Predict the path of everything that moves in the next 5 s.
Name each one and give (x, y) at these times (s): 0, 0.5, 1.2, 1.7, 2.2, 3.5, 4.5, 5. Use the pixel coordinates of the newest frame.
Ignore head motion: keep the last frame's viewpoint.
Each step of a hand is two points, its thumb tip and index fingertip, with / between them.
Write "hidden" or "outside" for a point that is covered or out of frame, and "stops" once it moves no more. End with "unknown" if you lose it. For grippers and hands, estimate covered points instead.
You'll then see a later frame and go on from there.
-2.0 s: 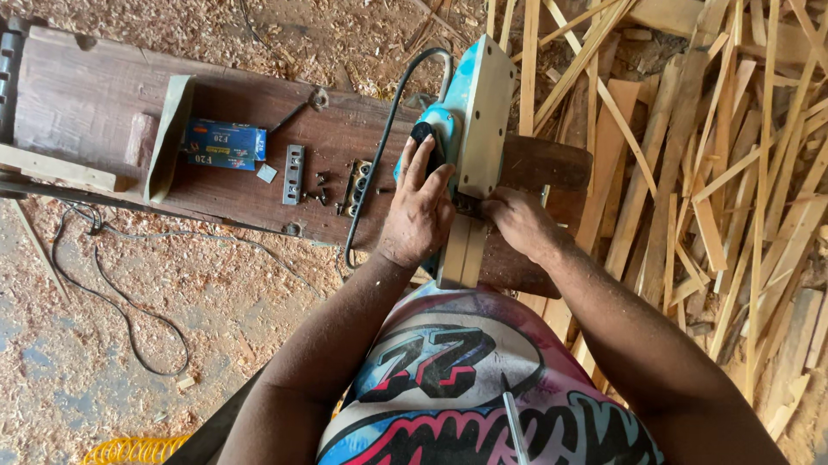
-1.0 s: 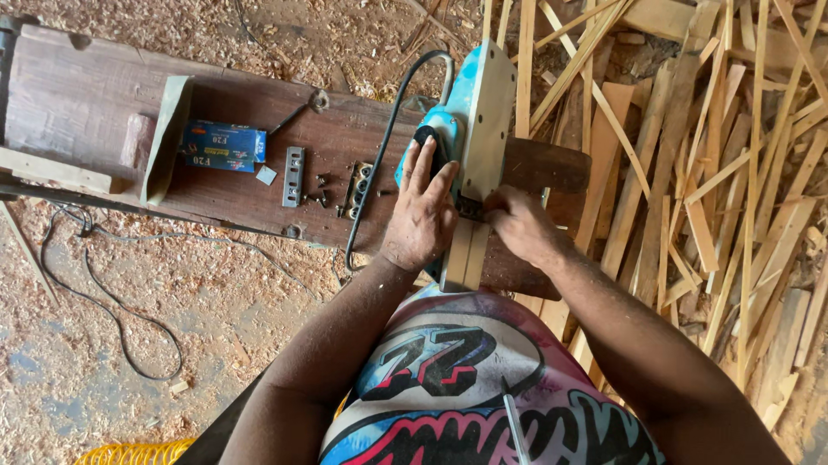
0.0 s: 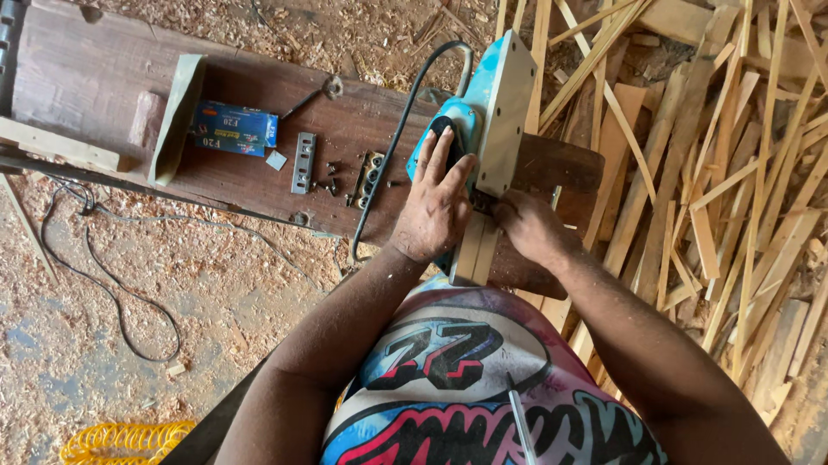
right hand: (503, 210)/(502, 213) (504, 205)/(503, 207) (506, 205)/(502, 205) (505, 205)/(501, 208) (502, 209)/(498, 208) (503, 201)/(497, 194) (498, 209)/(496, 204) (499, 209)/(500, 214)

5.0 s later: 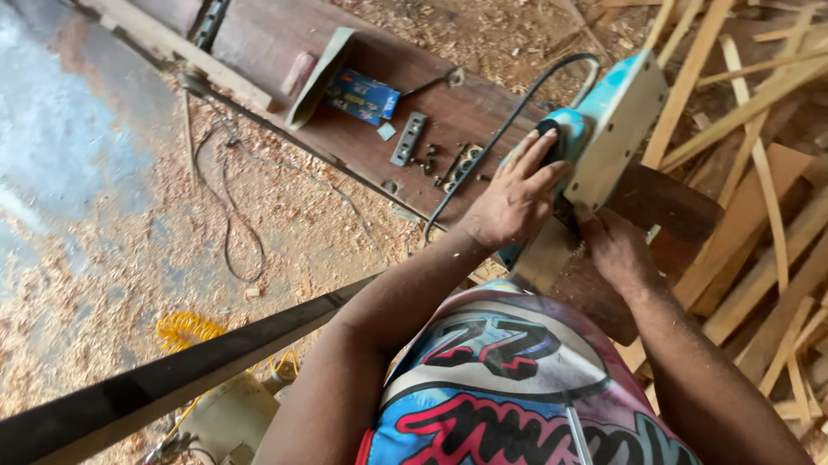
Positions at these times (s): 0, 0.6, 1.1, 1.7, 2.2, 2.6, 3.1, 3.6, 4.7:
turquoise electric hand planer: (586, 155) (578, 153) (579, 149) (567, 147) (567, 147) (562, 154) stops
left hand: (541, 198)/(566, 164) (540, 195)/(561, 161) (540, 195)/(562, 162) (534, 196)/(548, 156) (509, 211)/(513, 168) (467, 216)/(465, 185) (468, 227)/(473, 193) (451, 231)/(466, 221) (449, 194)/(453, 173)
right hand: (579, 220)/(578, 226) (574, 221)/(579, 220) (576, 214)/(569, 214) (579, 213)/(581, 224) (578, 225)/(576, 217) (596, 236)/(589, 229) (590, 256)/(590, 244) (596, 235)/(598, 227) (570, 282)/(563, 266)

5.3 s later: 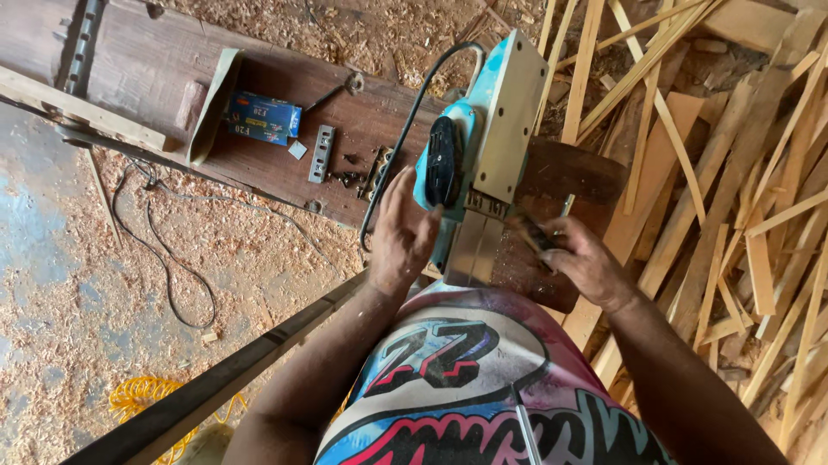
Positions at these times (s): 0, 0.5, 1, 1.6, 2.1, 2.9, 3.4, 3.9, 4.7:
brass-coloured planer blade holder: (532, 232) (531, 198) (496, 202) (490, 199) (498, 201) (494, 191) (488, 204) (489, 201) (502, 191)
grey metal blade clamp plate with holes: (538, 238) (540, 203) hidden hidden (507, 206) (497, 198) (492, 210) (493, 207) (510, 195)
left hand: (436, 210)/(407, 167) (448, 185)/(436, 138) (458, 211)/(428, 140) (464, 200)/(427, 140) (463, 201)/(428, 140) (471, 201)/(429, 139) (444, 201)/(424, 142) (454, 191)/(432, 148) (449, 187)/(426, 153)
right hand: (543, 254)/(536, 233) (532, 227)/(520, 203) (514, 211)/(511, 200) (510, 207)/(499, 204) (512, 214)/(509, 204) (498, 212)/(499, 198) (496, 216)/(495, 208) (497, 216)/(498, 199) (498, 209)/(504, 199)

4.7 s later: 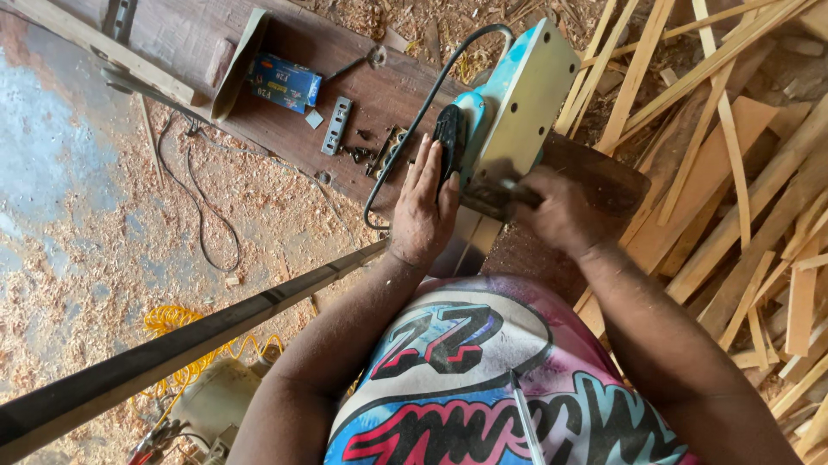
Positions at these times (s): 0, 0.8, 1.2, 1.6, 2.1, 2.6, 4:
turquoise electric hand planer: (499, 132) (467, 116) stops
brass-coloured planer blade holder: (510, 189) (412, 222) (313, 110) (289, 108) (265, 140) (265, 140) hidden
grey metal blade clamp plate with holes: (519, 194) (394, 245) (346, 245) (360, 240) (366, 256) (349, 247) (284, 123)
left hand: (452, 179)/(433, 140) (382, 259)/(407, 207) (343, 242)/(348, 223) (363, 243)/(363, 221) (362, 280)/(360, 227) (366, 245)/(358, 239) (290, 130)/(295, 125)
right hand: (505, 207)/(513, 197) (416, 252)/(418, 238) (326, 95)/(338, 99) (327, 78)/(332, 71) (566, 163)/(567, 152) (563, 210)/(570, 198) (523, 204)/(538, 172)

